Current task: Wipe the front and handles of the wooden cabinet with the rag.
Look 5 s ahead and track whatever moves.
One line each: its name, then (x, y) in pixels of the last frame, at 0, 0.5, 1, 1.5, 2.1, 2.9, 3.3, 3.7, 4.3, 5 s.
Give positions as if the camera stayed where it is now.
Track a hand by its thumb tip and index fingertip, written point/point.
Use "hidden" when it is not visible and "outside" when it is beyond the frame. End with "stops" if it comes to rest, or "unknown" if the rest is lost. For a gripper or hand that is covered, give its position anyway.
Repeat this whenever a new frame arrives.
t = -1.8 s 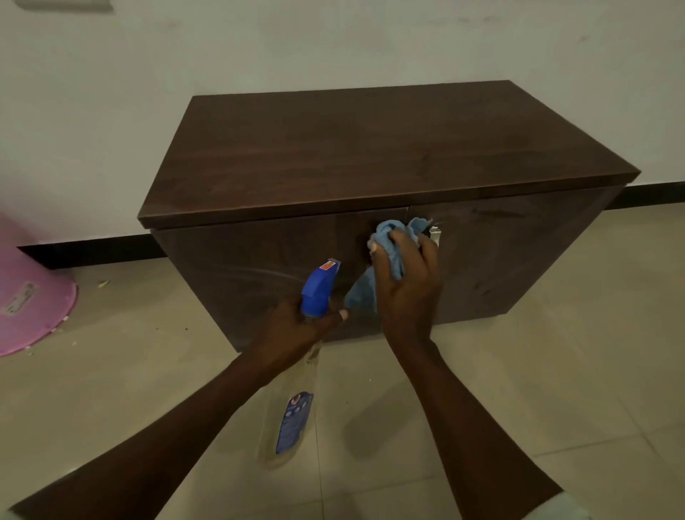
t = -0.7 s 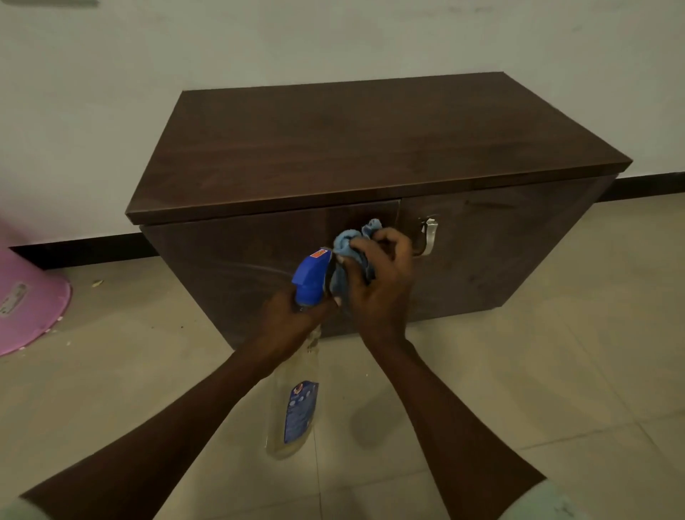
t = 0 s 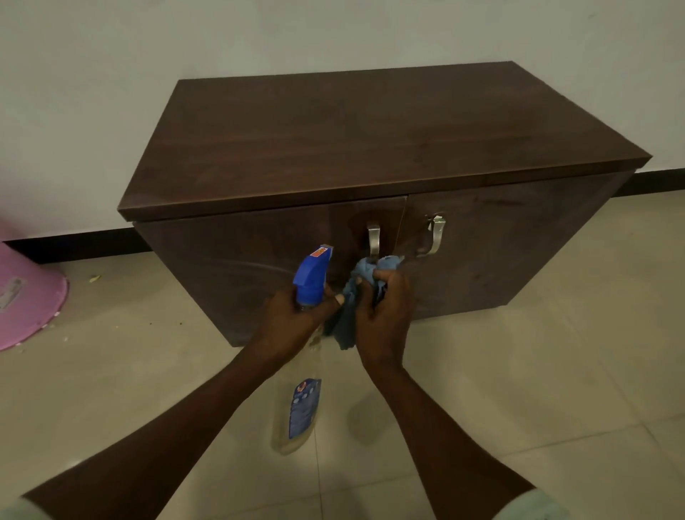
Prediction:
clear spray bottle with blue nozzle: (303, 353) (300, 349) (301, 349) (302, 350) (303, 356) (302, 351) (303, 343) (302, 345) (314, 331) (381, 331)
blue cleaning rag: (361, 291) (357, 281) (351, 269) (362, 274) (363, 271) (362, 286) (380, 245) (370, 256) (384, 328) (474, 275)
left hand: (338, 298)/(333, 296) (342, 295)/(325, 297) (333, 300)/(323, 296) (337, 297)/(331, 292) (341, 301)/(335, 297) (338, 297)/(332, 288) (341, 291)/(334, 282) (341, 292)/(334, 288) (354, 277)/(346, 266) (437, 280)/(418, 280)
right hand: (365, 282)/(372, 280) (381, 251)/(342, 266) (366, 252)/(378, 253) (363, 246)/(383, 247) (359, 254)/(386, 255) (358, 263)/(377, 268) (357, 252)/(391, 219) (363, 242)/(389, 234) (379, 303)/(389, 284) (490, 244)/(493, 233)

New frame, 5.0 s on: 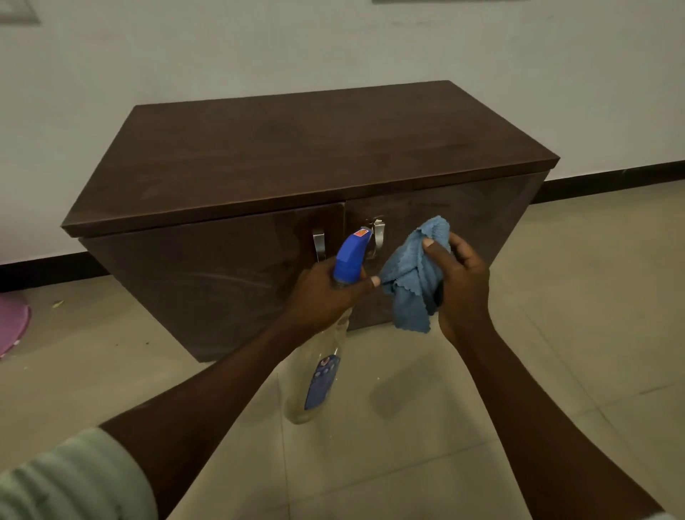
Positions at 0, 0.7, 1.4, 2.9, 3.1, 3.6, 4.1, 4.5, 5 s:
clear spray bottle with blue nozzle: (329, 329) (312, 357) (300, 351) (294, 349) (294, 345) (289, 346) (236, 361) (133, 366) (163, 428)
blue cleaning rag: (415, 272) (401, 281) (367, 262) (368, 251) (368, 243) (369, 244) (418, 231) (352, 255) (358, 260)
left hand: (377, 278)/(362, 279) (362, 312)/(347, 314) (341, 303)/(333, 303) (338, 300)/(330, 298) (339, 293)/(331, 289) (335, 295)/(327, 294) (277, 308)/(266, 300) (165, 307)/(151, 306) (210, 368)/(195, 373)
right hand: (425, 242)/(430, 233) (402, 254)/(416, 240) (367, 242)/(389, 234) (368, 226)/(398, 223) (360, 233)/(381, 220) (379, 206)/(389, 199) (486, 202)/(435, 170) (389, 225)/(367, 203) (385, 233)/(369, 222)

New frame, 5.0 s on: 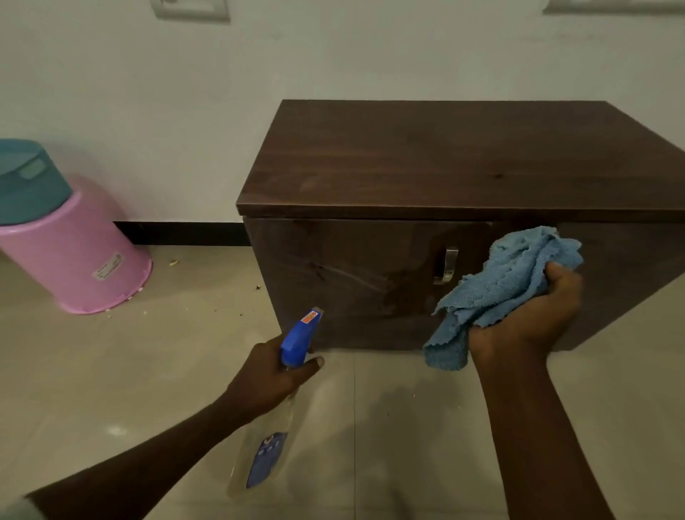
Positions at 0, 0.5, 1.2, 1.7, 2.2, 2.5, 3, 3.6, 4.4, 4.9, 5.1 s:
clear spray bottle with blue nozzle: (276, 404) (278, 365) (247, 370) (257, 371) (241, 379) (256, 382) (261, 391) (300, 380) (290, 382) (254, 391) (246, 382)
blue cleaning rag: (503, 286) (404, 240) (404, 262) (268, 214) (293, 264) (290, 291) (403, 331) (436, 311) (375, 306) (363, 312) (297, 320)
left hand: (321, 358)/(308, 359) (309, 313)/(299, 311) (275, 318)/(264, 315) (284, 322)/(272, 320) (272, 333)/(261, 330) (278, 340)/(270, 338) (287, 345)/(277, 340) (326, 335)/(318, 332) (318, 340)/(311, 340) (285, 344)/(273, 344) (277, 337)/(265, 337)
right hand: (543, 263)/(527, 249) (397, 244)/(425, 231) (406, 262)/(425, 260) (272, 230)/(273, 210) (298, 263)/(300, 252) (277, 303)/(263, 281) (425, 323)/(430, 314) (453, 308)/(453, 302) (395, 296)/(397, 293) (362, 314)/(368, 309) (295, 334)/(298, 313)

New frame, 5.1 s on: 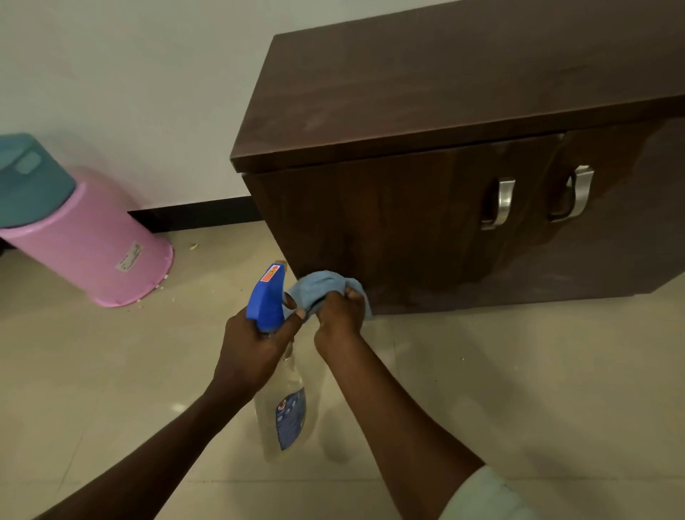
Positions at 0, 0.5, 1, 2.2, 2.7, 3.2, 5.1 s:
clear spray bottle with blue nozzle: (276, 363) (264, 373) (287, 368) (301, 389) (307, 390) (311, 366) (591, 317)
blue cleaning rag: (325, 291) (331, 307) (380, 324) hidden (432, 306) (416, 298) hidden
left hand: (303, 312)/(290, 313) (286, 319)/(274, 322) (318, 316)/(305, 321) (341, 340)/(328, 347) (348, 339)/(335, 344) (340, 311)/(328, 323) (682, 242)/(638, 249)
right hand: (325, 306)/(325, 283) (340, 303)/(338, 301) (362, 295)/(358, 316) unknown

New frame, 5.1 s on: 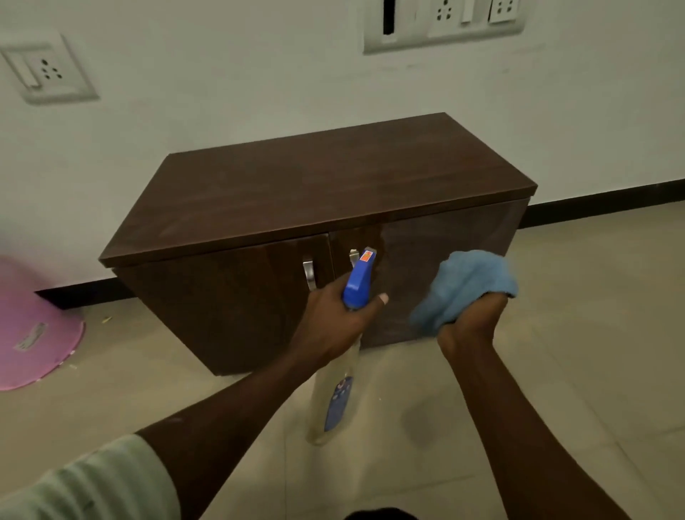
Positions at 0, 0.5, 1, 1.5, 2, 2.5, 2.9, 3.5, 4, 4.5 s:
clear spray bottle with blue nozzle: (342, 348) (367, 336) (322, 368) (316, 355) (313, 359) (308, 365) (305, 369) (301, 368) (298, 371) (320, 363)
blue cleaning rag: hidden hidden (454, 268) (460, 238) (427, 238) (430, 256) (414, 286) (364, 306) (368, 338) (407, 329)
left hand: (384, 296)/(369, 302) (417, 298)/(402, 297) (363, 332)/(350, 336) (354, 319)/(344, 321) (356, 325)/(341, 326) (353, 333)/(338, 331) (346, 337)/(333, 339) (345, 337)/(329, 338) (335, 338)/(325, 341) (364, 332)/(351, 334)

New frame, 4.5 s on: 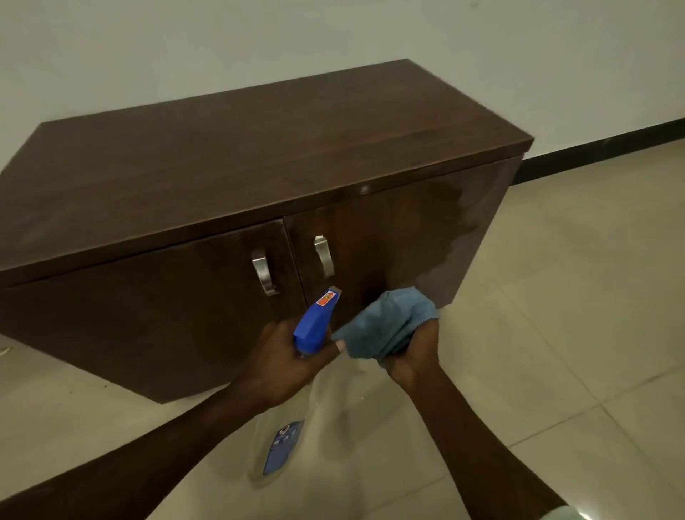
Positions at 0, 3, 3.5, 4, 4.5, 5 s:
clear spray bottle with blue nozzle: (293, 390) (310, 382) (340, 384) (333, 383) (277, 385) (244, 399)
blue cleaning rag: (389, 321) hidden (531, 156) (454, 285) (391, 260) (332, 225)
left hand: (345, 343)/(328, 345) (356, 340)/(345, 343) (390, 344)/(376, 340) (382, 343)/(371, 336) (315, 341)/(299, 339) (282, 346)/(267, 349)

